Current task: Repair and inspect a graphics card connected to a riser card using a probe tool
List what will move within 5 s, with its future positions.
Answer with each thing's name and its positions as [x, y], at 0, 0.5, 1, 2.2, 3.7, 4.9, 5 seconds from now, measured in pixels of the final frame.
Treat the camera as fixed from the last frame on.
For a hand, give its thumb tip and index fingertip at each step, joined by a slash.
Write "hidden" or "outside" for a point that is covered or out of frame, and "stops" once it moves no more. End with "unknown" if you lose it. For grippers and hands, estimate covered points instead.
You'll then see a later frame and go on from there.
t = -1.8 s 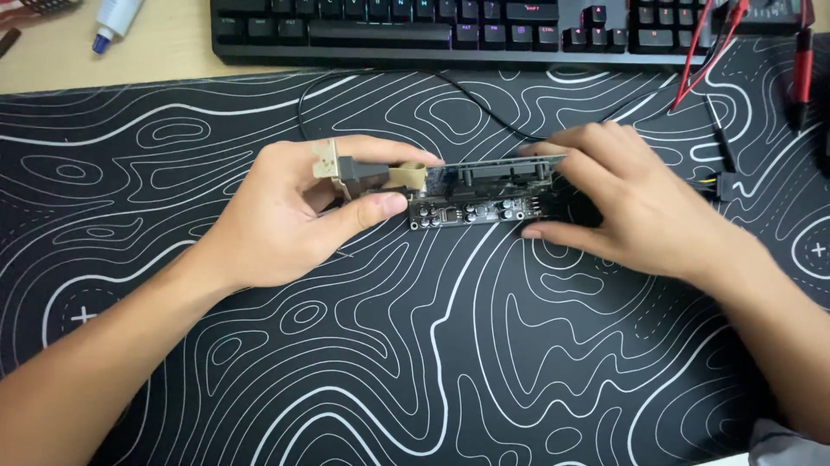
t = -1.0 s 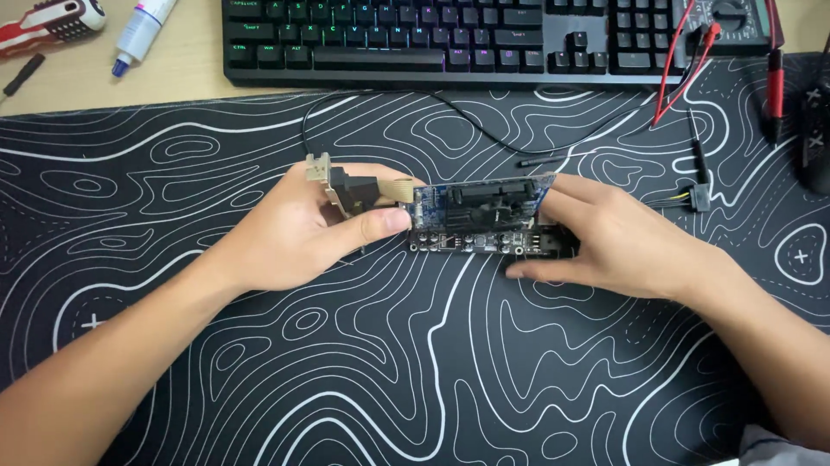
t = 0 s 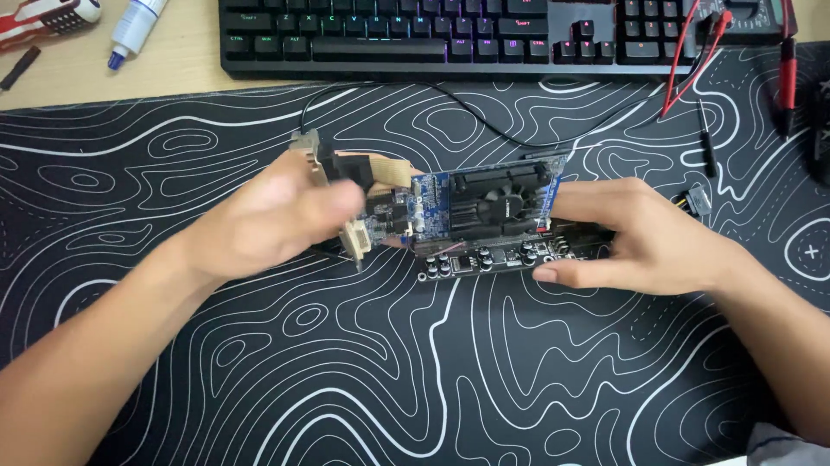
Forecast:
blue graphics card with attached black riser card: [454, 214] [435, 293] [433, 232] [413, 228] [415, 248] [423, 212] [432, 224]
left hand: [356, 194]/[418, 192] [390, 201]/[458, 251] [407, 239]/[470, 213] [407, 185]/[496, 212] [395, 212]/[451, 232] [412, 149]/[495, 208] [422, 159]/[497, 220]
right hand: [539, 277]/[586, 252] [544, 328]/[507, 292] [562, 243]/[509, 201] [524, 195]/[499, 134] [534, 252]/[522, 158] [523, 132]/[558, 111] [532, 135]/[576, 102]

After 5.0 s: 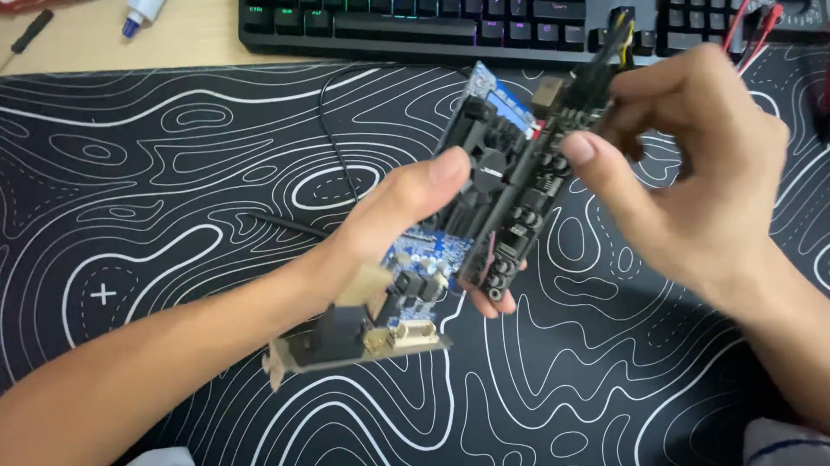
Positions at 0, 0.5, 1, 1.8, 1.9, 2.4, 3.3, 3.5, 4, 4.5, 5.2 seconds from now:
blue graphics card with attached black riser card: [460, 220] [445, 187] [449, 191] [462, 194] [461, 192] [456, 198] [451, 209] [458, 210] [456, 206] [460, 203] [451, 196]
small white fan cable connector: [441, 280] [458, 249] [473, 246] [478, 248] [480, 247] [475, 254] [483, 267] [482, 266] [482, 262] [473, 257] [477, 248]
left hand: [461, 152]/[532, 221] [413, 127]/[456, 96] [441, 194]/[419, 96] [437, 129]/[449, 108] [430, 133]/[445, 107] [429, 141]/[485, 129] [425, 205]/[408, 128] [439, 215]/[432, 130] [429, 164]/[439, 117] [438, 138]/[462, 127] [442, 178]/[428, 102]
right hand: [572, 131]/[624, 98] [476, 264]/[481, 232] [488, 249]/[491, 240] [489, 246]/[494, 243] [491, 244]/[494, 242] [490, 256]/[491, 248] [497, 272]/[497, 262] [499, 272]/[495, 260] [505, 270]/[490, 258] [491, 247]/[482, 246] [505, 244]/[497, 235]

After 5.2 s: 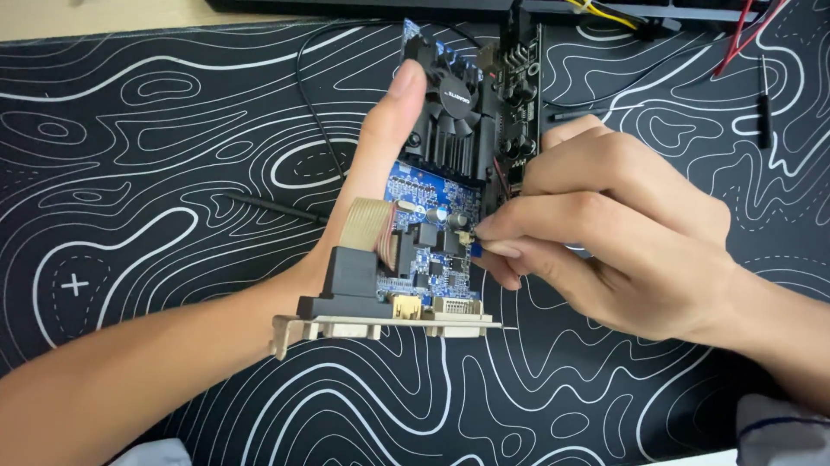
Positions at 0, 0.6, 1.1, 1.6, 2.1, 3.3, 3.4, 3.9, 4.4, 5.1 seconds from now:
blue graphics card with attached black riser card: [441, 175] [444, 177] [445, 178] [444, 177] [440, 193] [461, 199] stops
small white fan cable connector: [467, 238] [469, 243] [473, 243] [531, 189] [535, 132] [501, 145] [503, 143] [505, 154] [503, 156] [497, 167]
left hand: [429, 154]/[414, 66] [432, 208]/[408, 78] [439, 201]/[405, 68] [418, 103]/[471, 90] [449, 162]/[422, 187] [495, 156]/[503, 136] [499, 152]/[506, 134] [499, 159]/[508, 145] [495, 156]/[502, 150] [484, 169]/[493, 149]
right hand: [502, 229]/[492, 218] [513, 228]/[499, 222] [519, 227]/[504, 222] [559, 157]/[549, 151] [550, 105]/[537, 118] [524, 147]/[526, 148] [526, 148]/[527, 151] [527, 155]/[522, 162] [527, 159]/[517, 168] [523, 167]/[514, 176]

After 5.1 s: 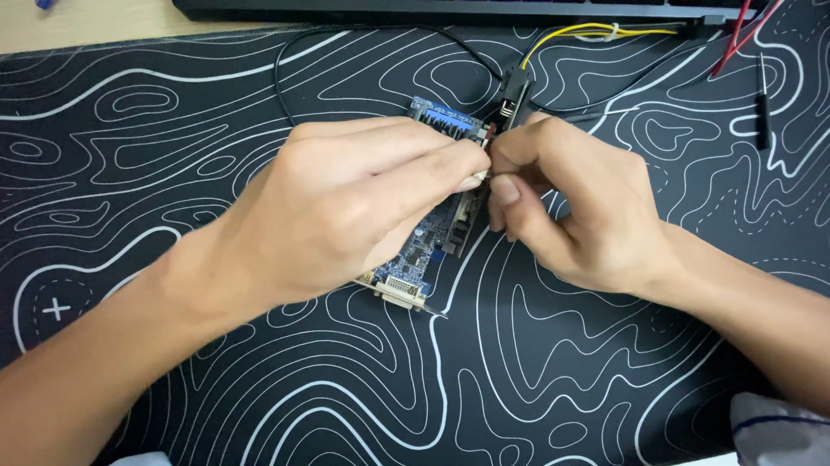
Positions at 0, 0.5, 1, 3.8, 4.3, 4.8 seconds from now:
small white fan cable connector: [481, 175] [484, 176] [491, 167] [445, 255] stops
left hand: [467, 178]/[476, 158] [474, 172]/[487, 176] [464, 158]/[473, 127] [349, 293]/[342, 316] [355, 292]/[349, 309] [368, 298]/[362, 305]
right hand: [509, 173]/[500, 182] [512, 180]/[502, 182] [510, 169]/[513, 164] [455, 251]/[456, 247] [454, 237]/[464, 249] [458, 244]/[464, 251]

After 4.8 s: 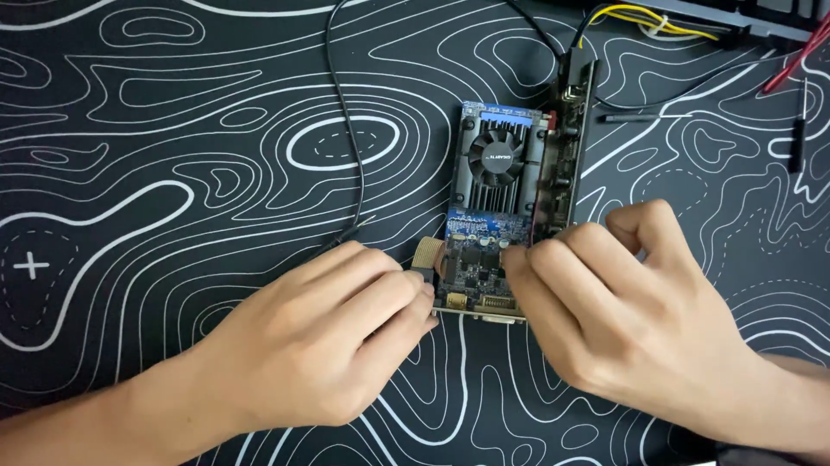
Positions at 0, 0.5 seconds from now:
left hand: [430, 298]/[418, 304] [419, 279]/[415, 295]

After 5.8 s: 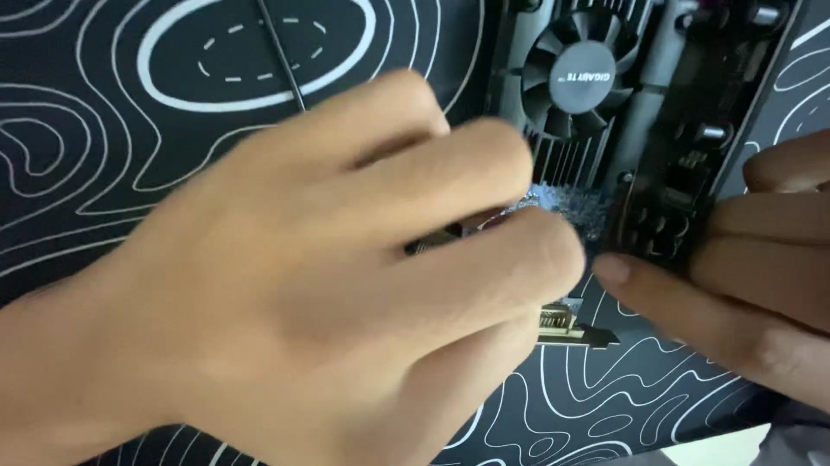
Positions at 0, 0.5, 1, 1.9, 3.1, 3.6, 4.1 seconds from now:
blue graphics card with attached black riser card: [564, 175] [568, 153] [581, 137] [571, 117] stops
left hand: [473, 338]/[423, 314] [477, 350]/[422, 325] [421, 380]/[369, 352] [498, 367]/[423, 342] [548, 411]/[451, 382] [483, 390]/[382, 362] [488, 346]/[381, 327]

